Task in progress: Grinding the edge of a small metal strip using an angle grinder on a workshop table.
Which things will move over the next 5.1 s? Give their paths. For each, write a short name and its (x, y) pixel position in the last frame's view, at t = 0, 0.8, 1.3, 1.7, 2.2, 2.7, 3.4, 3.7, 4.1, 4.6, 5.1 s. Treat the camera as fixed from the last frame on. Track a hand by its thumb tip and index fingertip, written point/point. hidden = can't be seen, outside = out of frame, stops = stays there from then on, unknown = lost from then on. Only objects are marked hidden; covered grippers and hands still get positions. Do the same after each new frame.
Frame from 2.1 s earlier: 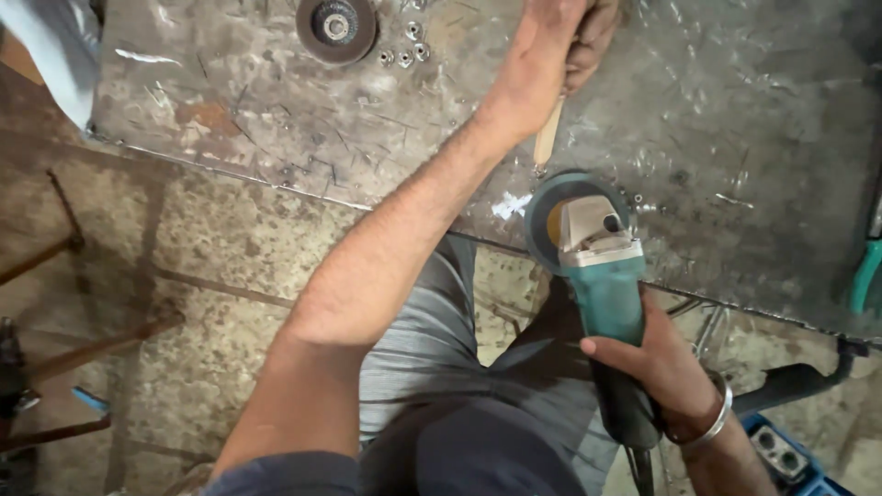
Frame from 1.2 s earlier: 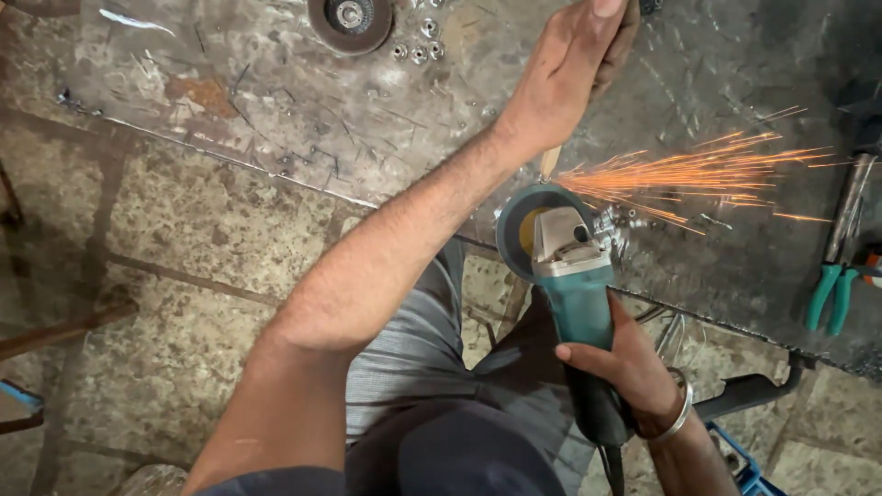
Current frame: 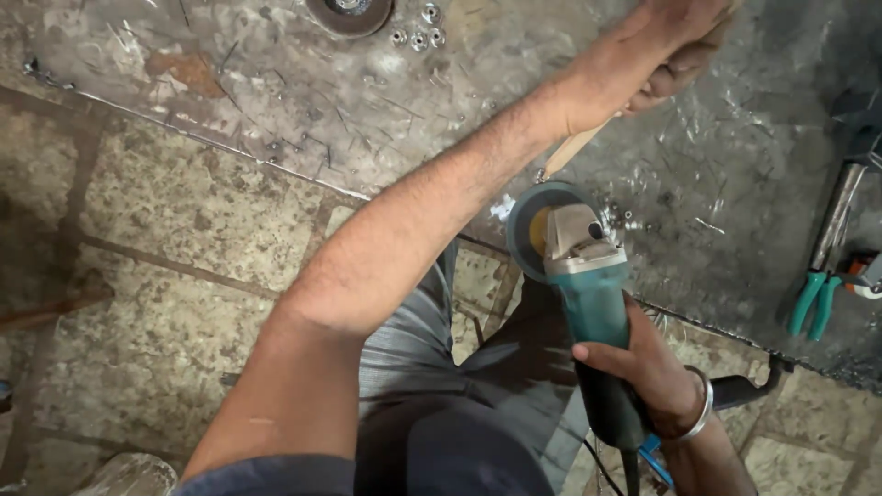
teal angle grinder: (593, 303) (600, 300) (599, 296) (629, 280) (660, 326) (684, 344) (695, 354) (691, 344) (719, 355) (702, 361) (733, 375)
flat wooden stick: (627, 96) (636, 84) (660, 80) (649, 72) (561, 108) (520, 227) (516, 167) (431, 112) (569, 67) (677, 23) (611, 101)
small metal nut: (540, 175) (539, 175) (542, 174) (540, 170) (553, 158) (567, 145) (563, 132) hidden hidden hidden hidden
left hand: (698, 10)/(671, 67) (706, 3)/(675, 67) (710, 24)/(674, 74) (688, 18)/(650, 71) (590, 155)/(570, 150) (548, 217)/(558, 199) (525, 171)/(503, 151) (446, 113)/(420, 108) (555, 96)/(525, 88) (657, 46)/(652, 25) (584, 135)/(590, 110)
right hand: (579, 348)/(586, 297) (593, 345)/(594, 293) (591, 341)/(591, 282) (613, 314)/(618, 289) (643, 355)/(640, 324) (668, 373)/(666, 341) (682, 373)/(675, 346) (674, 369)/(673, 340) (727, 396)/(686, 331) (700, 398)/(661, 347) (731, 413)/(692, 354)

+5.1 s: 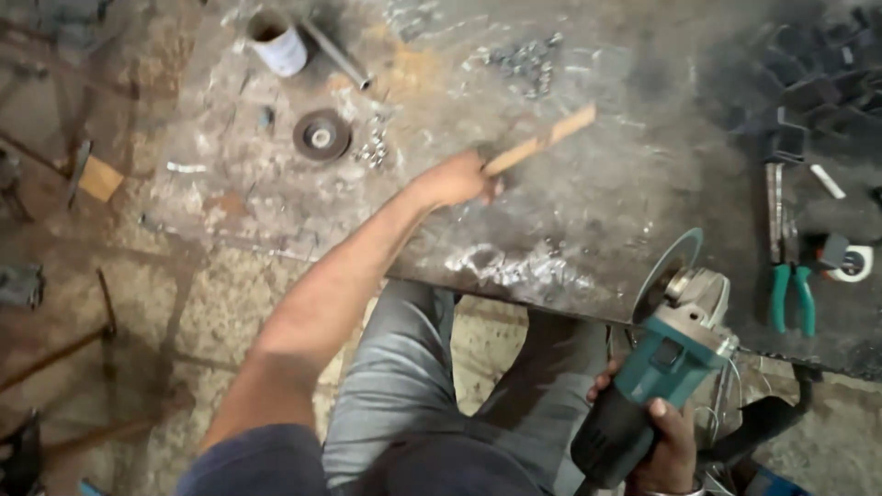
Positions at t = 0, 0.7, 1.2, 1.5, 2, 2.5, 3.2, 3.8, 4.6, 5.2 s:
teal angle grinder: (661, 366) (605, 360) (610, 364) (606, 363) (602, 359) (586, 348) (537, 298) (541, 295) (533, 331) (547, 297)
flat wooden stick: (510, 157) (445, 155) (450, 146) (454, 146) (453, 145) (514, 154) (464, 151) stops
left hand: (496, 187)/(499, 167) (453, 116)/(480, 136) (449, 123)/(471, 150) (456, 135)/(474, 157) (458, 133)/(476, 157) (514, 174)/(526, 178) (449, 132)/(479, 171) (456, 154)/(486, 176) (462, 162)/(483, 178) (459, 152)/(481, 177)
right hand: (658, 401)/(630, 356) (604, 393)/(588, 354) (606, 400)/(595, 358) (599, 398)/(592, 356) (595, 394)/(587, 352) (561, 379)/(578, 341) (512, 331)/(539, 290) (515, 322)/(550, 281) (518, 364)/(537, 317) (522, 326)/(549, 283)

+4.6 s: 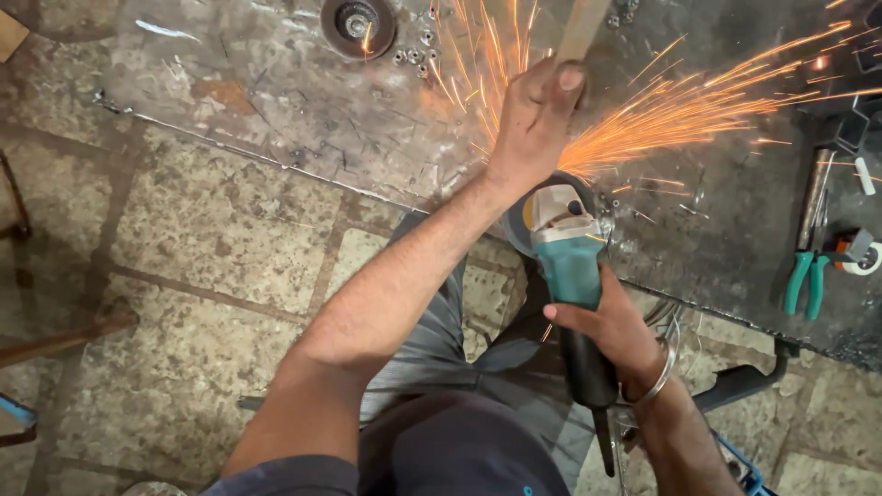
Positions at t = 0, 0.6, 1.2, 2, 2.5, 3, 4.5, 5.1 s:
teal angle grinder: (569, 278) (592, 246) (593, 253) (634, 316) (629, 301) (605, 276) (591, 287) (593, 251)
flat wooden stick: (571, 62) (565, 57) (560, 59) (582, 69) (638, 88) (520, 68) stops
left hand: (572, 74)/(572, 99) (570, 60)/(569, 98) (565, 55)/(565, 91) (560, 47)/(600, 81) (637, 116)/(630, 90) (538, 65)/(541, 16) (535, 78)/(535, 101) (536, 77)/(537, 95)
right hand: (551, 311)/(572, 264) (564, 273)/(593, 230) (572, 284)/(596, 239) (607, 349)/(623, 305) (604, 334)/(618, 290) (576, 304)/(605, 256) (568, 317)/(588, 278) (566, 279)/(598, 237)

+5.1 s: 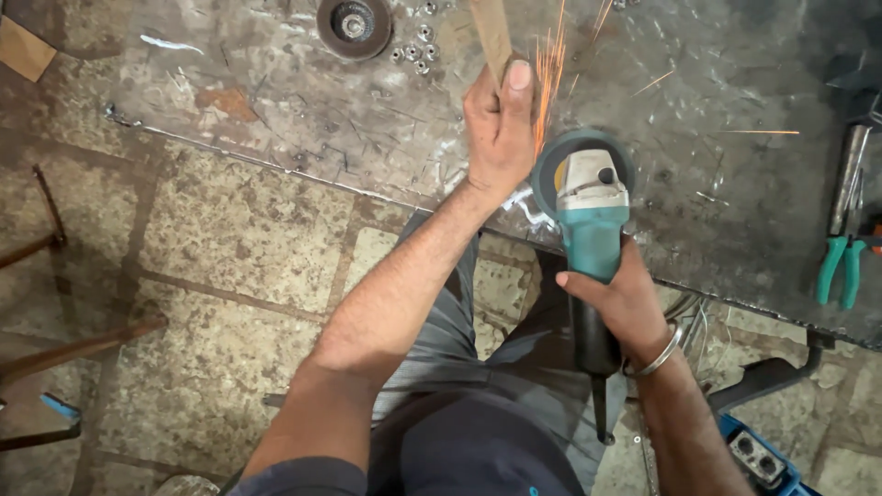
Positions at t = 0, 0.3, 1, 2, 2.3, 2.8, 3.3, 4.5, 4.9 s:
teal angle grinder: (591, 248) (588, 233) (622, 285) (665, 322) (665, 319) (652, 315) (649, 323) (724, 370) (701, 365)
flat wooden stick: (499, 62) (504, 58) (505, 59) (501, 223) (461, 194) (476, 137) (529, 7) (557, 160) (515, 66)
left hand: (516, 72)/(522, 90) (522, 68)/(531, 86) (527, 73)/(532, 96) (507, 208)/(533, 190) (497, 164)/(516, 145) (478, 139)/(498, 117) (535, 31)/(516, 26) (545, 181)/(547, 155) outside/(542, 29)
right hand: (564, 277)/(596, 233) (563, 267)/(603, 220) (596, 318)/(621, 265) (640, 343)/(649, 313) (639, 343)/(651, 310) (630, 341)/(640, 306) (626, 351)/(634, 317) (721, 401)/(688, 359) (701, 398)/(674, 352)

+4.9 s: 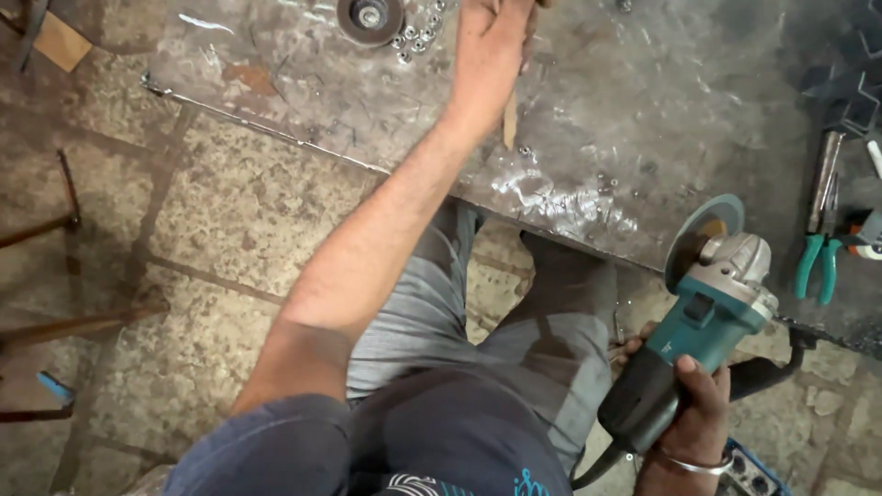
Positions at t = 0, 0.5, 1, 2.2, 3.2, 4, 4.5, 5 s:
teal angle grinder: (686, 333) (688, 334) (664, 316) (582, 221) (591, 230) (580, 255) (597, 231) (589, 229)
flat wooden stick: (513, 48) (533, 35) (548, 29) (540, 15) (512, 19) stops
left hand: outside/(538, 16) outside/(566, 46) (587, 5)/(595, 11) outside/(558, 40) (530, 6)/(530, 49) outside/(542, 31) outside outside
right hand: (684, 361)/(662, 325) (679, 359)/(667, 322) (653, 339)/(652, 305) (554, 243)/(576, 212) (570, 252)/(583, 232) (558, 283)/(577, 250) (567, 255)/(595, 226) (559, 250)/(585, 215)

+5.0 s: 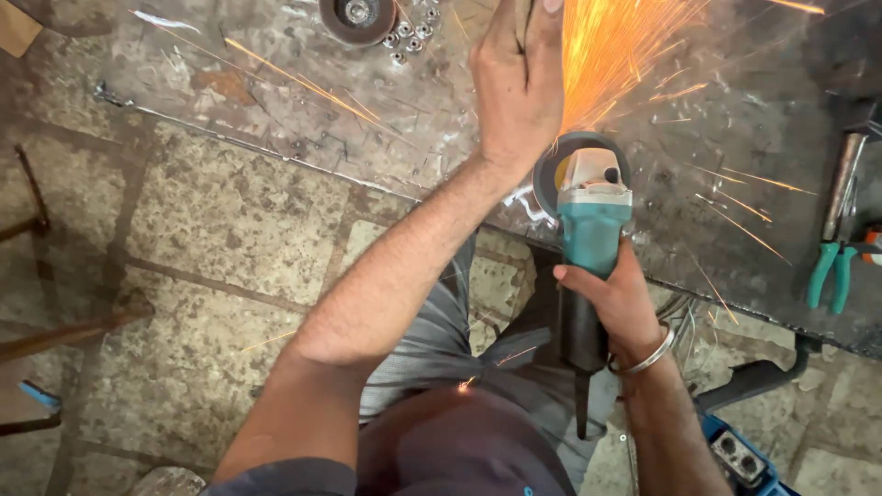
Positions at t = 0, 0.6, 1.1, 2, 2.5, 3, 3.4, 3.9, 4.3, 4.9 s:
teal angle grinder: (590, 248) (603, 248) (587, 248) (589, 236) (597, 220) (592, 270) (589, 242) (591, 226) (629, 284) (618, 281)
flat wooden stick: (524, 36) (527, 33) (526, 32) (527, 34) (529, 32) (527, 45) (526, 34) (527, 29) (568, 35) (501, 53)
left hand: (547, 1)/(548, 13) (550, 2)/outside outside outside outside/(568, 0) (558, 7)/(539, 54) (558, 7)/(545, 47) (555, 13)/(546, 49) (578, 36)/(587, 18) (479, 41)/(523, 8)
right hand: (560, 271)/(584, 232) (572, 272)/(596, 235) (560, 275)/(584, 235) (565, 264)/(594, 230) (572, 247)/(594, 209) (570, 299)/(593, 271) (563, 269)/(588, 229) (563, 254)/(587, 216) (604, 307)/(617, 276) (590, 308)/(604, 273)

